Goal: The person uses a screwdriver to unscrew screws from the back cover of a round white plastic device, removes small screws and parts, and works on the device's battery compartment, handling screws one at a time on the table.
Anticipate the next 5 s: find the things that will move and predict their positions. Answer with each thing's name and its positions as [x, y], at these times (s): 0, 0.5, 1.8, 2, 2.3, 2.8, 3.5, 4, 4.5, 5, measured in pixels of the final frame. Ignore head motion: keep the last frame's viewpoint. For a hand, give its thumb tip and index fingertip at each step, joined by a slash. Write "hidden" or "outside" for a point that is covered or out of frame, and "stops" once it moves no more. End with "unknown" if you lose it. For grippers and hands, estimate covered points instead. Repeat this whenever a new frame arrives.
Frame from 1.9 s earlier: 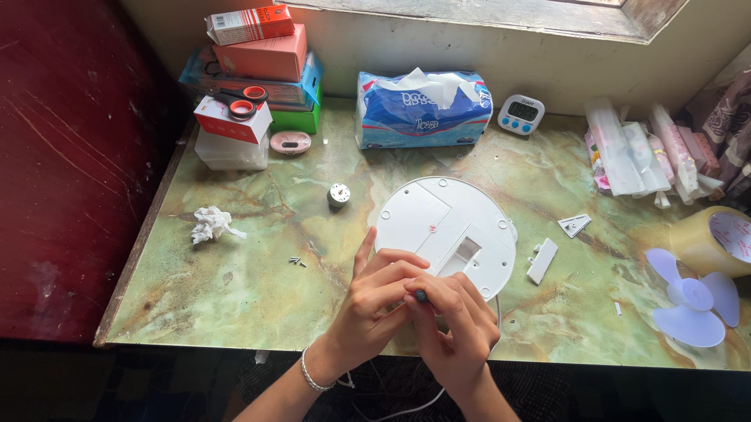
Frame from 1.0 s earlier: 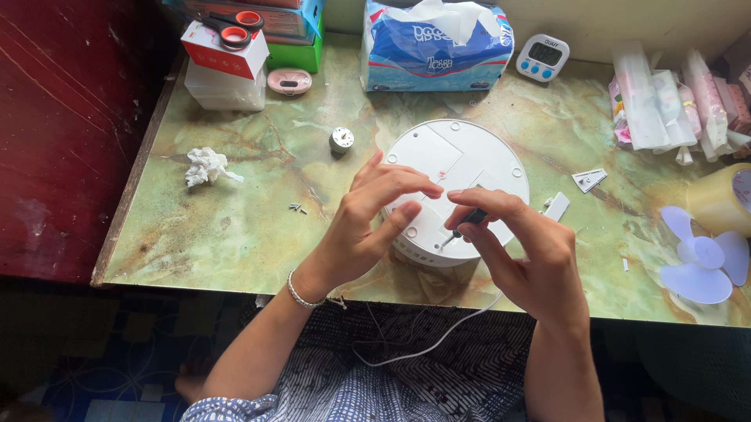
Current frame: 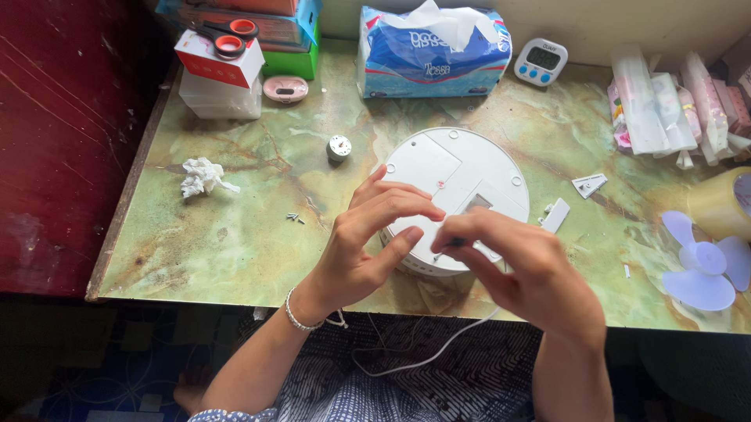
round white plastic device: [454, 197] [455, 191] [452, 192] [448, 180] [445, 172] [444, 162] [446, 160] [449, 162] [447, 168] [442, 157]
small black screwdriver: [453, 244] [452, 252] [436, 249] [439, 230] [443, 203] [418, 198] hidden hidden [418, 195] [407, 199]
left hand: [417, 232]/[432, 218] [436, 269]/[438, 241] [417, 241]/[437, 195] [415, 216]/[434, 176] [408, 208]/[432, 173] [394, 189]/[428, 167] [391, 192]/[427, 170] [397, 196]/[431, 169] [401, 192]/[434, 167] [397, 191]/[427, 164]
right hand: [449, 253]/[443, 233] [447, 257]/[448, 237] [439, 245]/[453, 224] [431, 233]/[464, 226] [456, 204]/[475, 189] [471, 210]/[431, 181] [443, 219]/[394, 200] [438, 214]/[428, 190] [424, 202]/[431, 177] [459, 210]/[426, 185]

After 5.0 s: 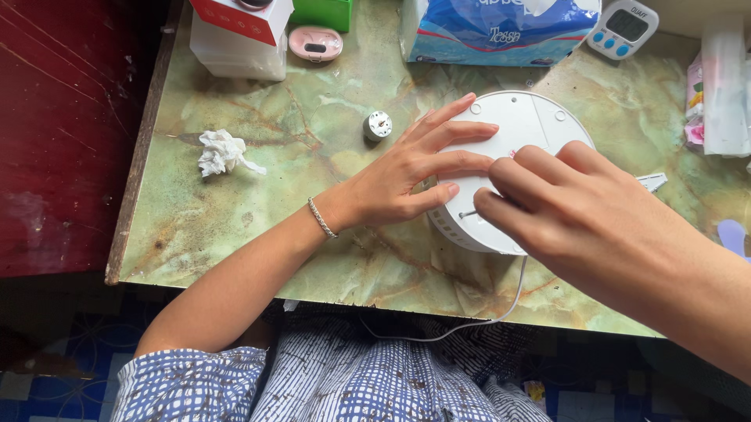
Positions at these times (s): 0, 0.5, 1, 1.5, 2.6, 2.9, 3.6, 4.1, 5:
round white plastic device: [513, 162] [516, 163] [522, 165] [519, 163] [519, 170] [525, 170] [523, 167] [522, 161] [531, 166]
small black screwdriver: [472, 213] [474, 215] [476, 217] [478, 219] [463, 213] [460, 211] [525, 236] [521, 229] hidden
left hand: [454, 193]/[493, 166] [454, 192]/[495, 167] [454, 194]/[498, 170] [458, 198]/[495, 172] [446, 198]/[498, 173] [457, 200]/[500, 173] [476, 248]/[504, 174] [479, 247]/[502, 171] [473, 248]/[507, 176]
right hand: [531, 235]/[497, 203] [529, 242]/[499, 220] [493, 230]/[499, 212] [524, 234]/[501, 210] [482, 233]/[489, 219] [488, 225]/[493, 200] [562, 273]/[553, 238] [558, 274]/[529, 229] [520, 264]/[533, 246]

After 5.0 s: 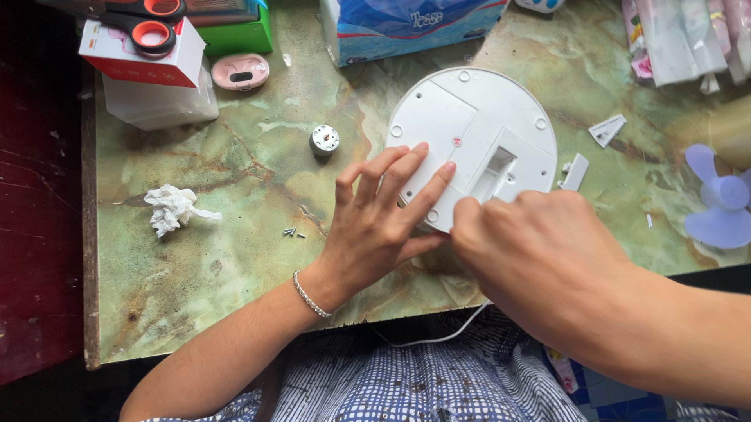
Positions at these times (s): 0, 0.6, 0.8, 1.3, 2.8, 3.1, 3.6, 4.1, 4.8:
round white plastic device: [471, 151] [474, 166] [472, 169] [477, 164] [453, 178] [456, 175] [448, 182] [452, 179] [472, 161]
small black screwdriver: hidden hidden [522, 178] [599, 96] [553, 127] [561, 122] [548, 130] [565, 126] [709, 124]
left hand: [440, 244]/[448, 169] [457, 249]/[454, 176] [457, 243]/[454, 177] [440, 225]/[412, 134] [510, 244]/[492, 189] [523, 254]/[495, 176] [411, 197]/[397, 128] [406, 174]/[376, 106] [506, 180]/[518, 90]
right hand: [483, 251]/[491, 230] [478, 225]/[514, 219] [517, 193]/[548, 180] [602, 121]/[589, 117] [532, 186]/[537, 135] [535, 179]/[543, 129] [536, 180]/[535, 133] [545, 168]/[544, 127] [670, 152]/[689, 126]

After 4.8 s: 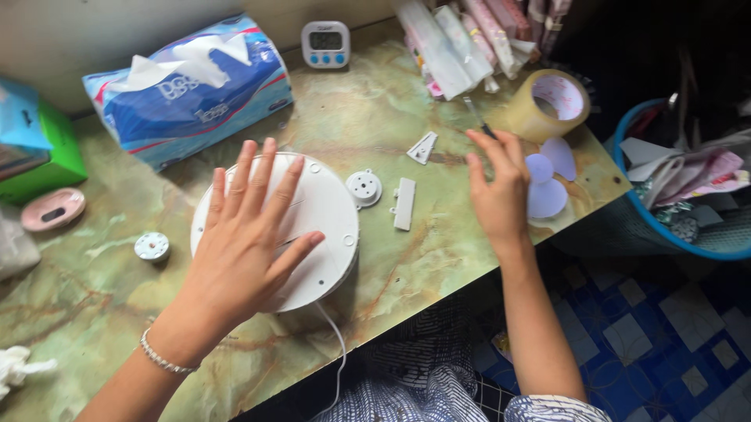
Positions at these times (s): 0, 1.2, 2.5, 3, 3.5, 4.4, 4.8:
round white plastic device: [279, 232] [294, 238] [301, 239] [296, 236] stops
small black screwdriver: [485, 127] [420, 176] [355, 192] [354, 208] [334, 222] [300, 222] [309, 253]
white rectangular battery cover: [404, 204] [406, 212] [330, 253] [323, 264] [291, 280] [274, 284] [280, 292]
left hand: [318, 237]/[295, 159] [287, 270]/[254, 205] [323, 310]/[249, 261] [257, 283]/[248, 231] [301, 311]/[286, 278] [299, 307]/[297, 292] [316, 303]/[314, 283]
right hand: [471, 156]/[472, 133] [405, 239]/[411, 178] [347, 271]/[343, 200] [338, 284]/[340, 215] [309, 295]/[315, 227] [320, 305]/[288, 229] [326, 287]/[306, 264]

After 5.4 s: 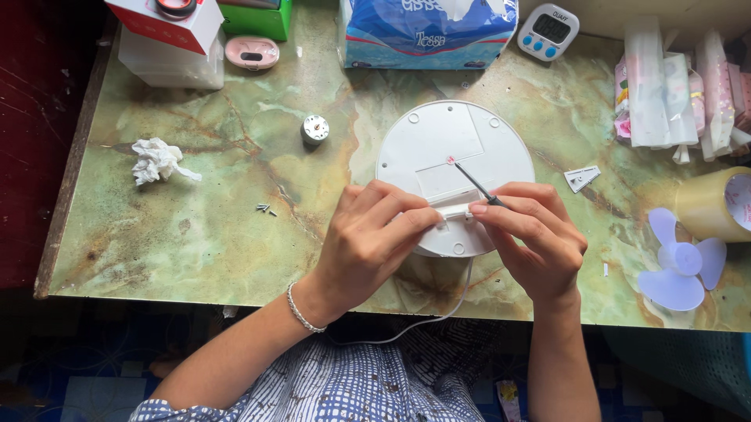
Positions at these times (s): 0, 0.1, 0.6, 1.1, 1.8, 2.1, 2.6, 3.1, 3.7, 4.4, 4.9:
small black screwdriver: [483, 192] [485, 191] [493, 187] [496, 192] [488, 191] [484, 195] [497, 158] [493, 153] [485, 145] [534, 142] [545, 172]
left hand: [431, 231]/[436, 214] [433, 231]/[437, 211] [431, 243]/[445, 218] [424, 243]/[434, 220] [423, 239]/[431, 221] [423, 238]/[434, 220] [428, 227]/[427, 211] [427, 216]/[426, 205] [421, 211]/[430, 200] [435, 243]/[454, 205] [429, 262]/[454, 217]
right hand: [477, 211]/[482, 204] [476, 208]/[484, 203] [477, 208]/[488, 199] [479, 211]/[489, 202] [476, 211]/[484, 201] [474, 213]/[479, 203] [475, 212]/[487, 163] [470, 202]/[476, 156] [468, 203]/[467, 155] [492, 196]/[511, 144] [480, 220]/[524, 169]

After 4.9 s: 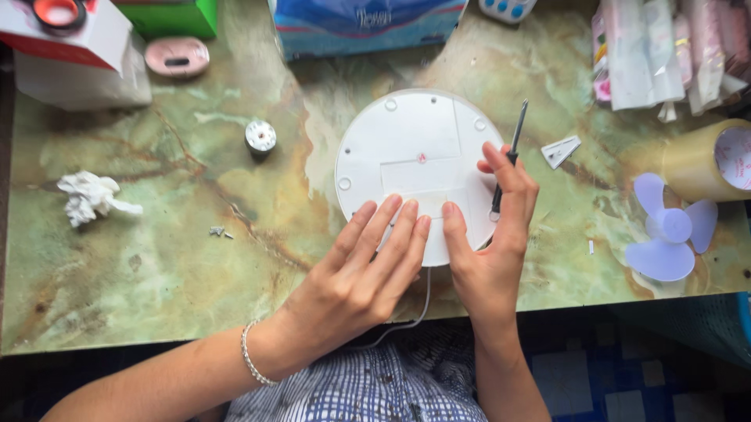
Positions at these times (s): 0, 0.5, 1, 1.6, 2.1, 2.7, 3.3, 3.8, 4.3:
round white plastic device: [422, 177] [401, 185] [399, 183] [392, 185] [384, 192] [391, 183] [390, 184] [390, 184] [384, 180]
small black screwdriver: [512, 156] [497, 162] [506, 211] [501, 206] [498, 202] [506, 176] [517, 187] [528, 197] [462, 225]
small metal screw: hidden hidden [218, 231] [218, 227] [210, 206] hidden hidden [394, 228] [389, 228]
left hand: [397, 266]/[416, 217] [294, 224]/[294, 194] [216, 241]/[211, 229] [219, 228]/[211, 225] [211, 206]/[204, 206] [384, 240]/[385, 223] [388, 240]/[389, 226] [387, 235]/[388, 218] [387, 231]/[381, 223]
right hand: [449, 213]/[488, 155] [444, 214]/[475, 172] [490, 209]/[509, 175] [483, 212]/[501, 176] [479, 219]/[494, 186] [481, 208]/[489, 180] unknown

